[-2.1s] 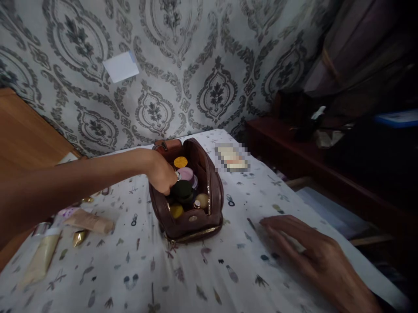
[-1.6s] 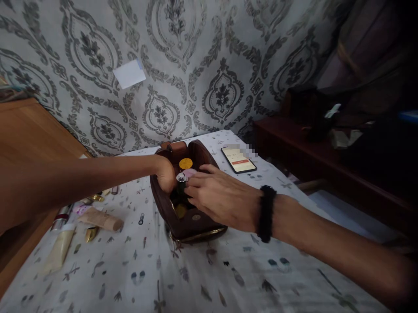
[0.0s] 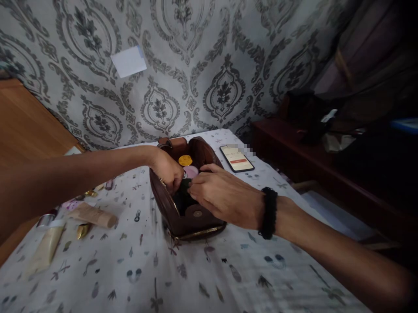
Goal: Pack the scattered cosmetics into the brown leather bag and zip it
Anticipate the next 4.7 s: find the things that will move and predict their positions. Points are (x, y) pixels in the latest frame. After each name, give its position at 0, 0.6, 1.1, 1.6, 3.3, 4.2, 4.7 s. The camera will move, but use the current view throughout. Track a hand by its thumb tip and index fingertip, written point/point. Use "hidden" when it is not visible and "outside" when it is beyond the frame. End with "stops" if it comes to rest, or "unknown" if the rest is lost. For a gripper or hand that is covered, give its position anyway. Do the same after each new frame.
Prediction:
black tube with silver cap: hidden hidden hidden hidden hidden (65, 188) (87, 185)
left hand: (169, 193)/(167, 201) (173, 192)/(178, 198) (175, 188)/(178, 195) (195, 178)/(195, 185) (180, 174)/(194, 177) (51, 212)/(65, 208) (78, 189)/(86, 185)
right hand: (195, 196)/(200, 204) (194, 196)/(196, 205) (194, 194)/(195, 203) (207, 174)/(207, 181) (224, 173)/(213, 165) (106, 240)/(107, 233) (116, 229)/(115, 218)

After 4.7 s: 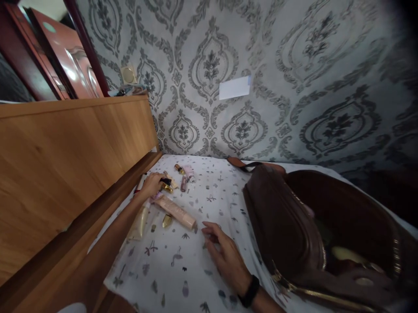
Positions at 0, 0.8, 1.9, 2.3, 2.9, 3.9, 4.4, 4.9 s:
slim beige cosmetic stick: (172, 184) hidden hidden hidden (361, 183) (346, 212) (345, 208) (345, 208)
black tube with silver cap: (165, 181) (173, 180) (202, 217) (203, 219) (203, 218) (207, 223) (203, 215) (198, 216)
right hand: (208, 239)/(202, 226) (209, 239)/(201, 235) (213, 245)/(208, 225) (213, 247)/(207, 226) (211, 246)/(206, 227) (211, 246)/(207, 230) (214, 244)/(206, 228) (213, 242)/(207, 229)

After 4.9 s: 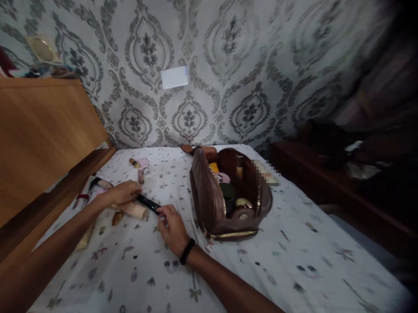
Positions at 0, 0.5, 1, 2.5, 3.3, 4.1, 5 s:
black tube with silver cap: (148, 203) (149, 194) (156, 188) (243, 170) (246, 177) (243, 173) (241, 173)
left hand: (134, 196)/(138, 196) (140, 188)/(142, 186) (144, 175)/(147, 174) (244, 159)/(246, 158) (246, 170)/(247, 167) (241, 167)/(246, 165) (238, 169)/(243, 164)
right hand: (161, 222)/(155, 212) (166, 215)/(163, 205) (164, 212)/(167, 201) (163, 219)/(161, 204) (161, 218)/(161, 209) (163, 220)/(160, 211) (162, 220)/(158, 216)

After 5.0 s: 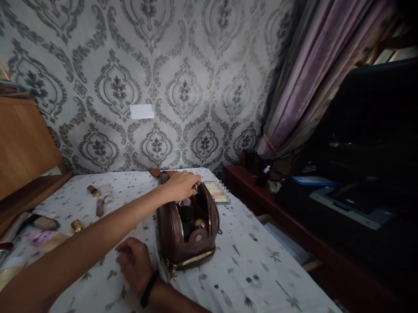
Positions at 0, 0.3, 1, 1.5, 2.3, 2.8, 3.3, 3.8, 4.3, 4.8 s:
white tube with black cap: (20, 224) (20, 224) (20, 224) (20, 224) hidden hidden hidden (102, 210) (125, 235) (127, 234)
left hand: (193, 191)/(197, 186) (193, 189)/(196, 186) (144, 196)/(150, 197) (67, 224)/(75, 221) (46, 222)/(54, 217) (47, 212)/(48, 207) (58, 196)/(58, 195) (105, 206)/(110, 200) (123, 243)/(133, 231) (117, 248)/(124, 243)
right hand: (120, 258)/(115, 254) (122, 259)/(114, 256) (119, 254)/(115, 252) (115, 252)/(113, 253) (114, 253)/(112, 254) (114, 252)/(112, 255) (115, 252)/(112, 256) (118, 248)/(113, 251) (127, 232)/(121, 238) (130, 228)/(130, 234)

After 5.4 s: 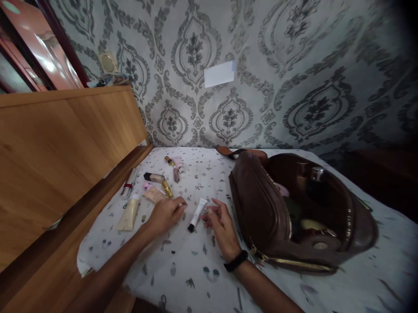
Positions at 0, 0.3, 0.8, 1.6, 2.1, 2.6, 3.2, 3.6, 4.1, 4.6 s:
gold thin-handled makeup applicator: (157, 211) (157, 211) (154, 211) (171, 200) (194, 199) (198, 208) (195, 203) stops
left hand: (183, 205)/(185, 208) (154, 197)/(152, 203) (154, 214)/(152, 216) (171, 198)/(170, 201) (192, 200)/(195, 191) (198, 207)/(198, 204) (192, 207)/(194, 198) (193, 207)/(195, 198) stops
right hand: (209, 206)/(211, 200) (207, 206)/(207, 201) (205, 207)/(203, 206) (202, 211)/(197, 211) (210, 204)/(201, 207) (207, 208)/(204, 210) (214, 204)/(208, 207) (214, 204)/(211, 211) (219, 203)/(211, 209) (220, 203)/(212, 210)

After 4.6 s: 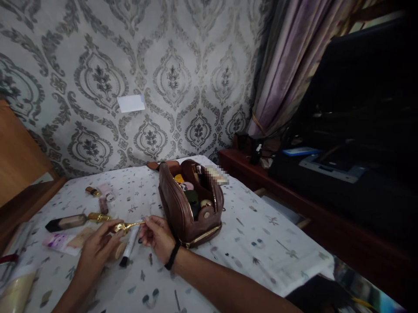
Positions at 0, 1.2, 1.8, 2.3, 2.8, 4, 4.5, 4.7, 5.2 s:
gold thin-handled makeup applicator: (124, 227) (190, 173) (199, 179) (206, 184) hidden hidden hidden hidden hidden
left hand: (123, 229)/(123, 223) (190, 172)/(189, 169) (205, 177)/(199, 175) (205, 182)/(201, 181) (201, 181)/(201, 184) (188, 172)/(202, 165) (186, 175)/(201, 171) (186, 174)/(200, 171) (200, 184)/(212, 186)

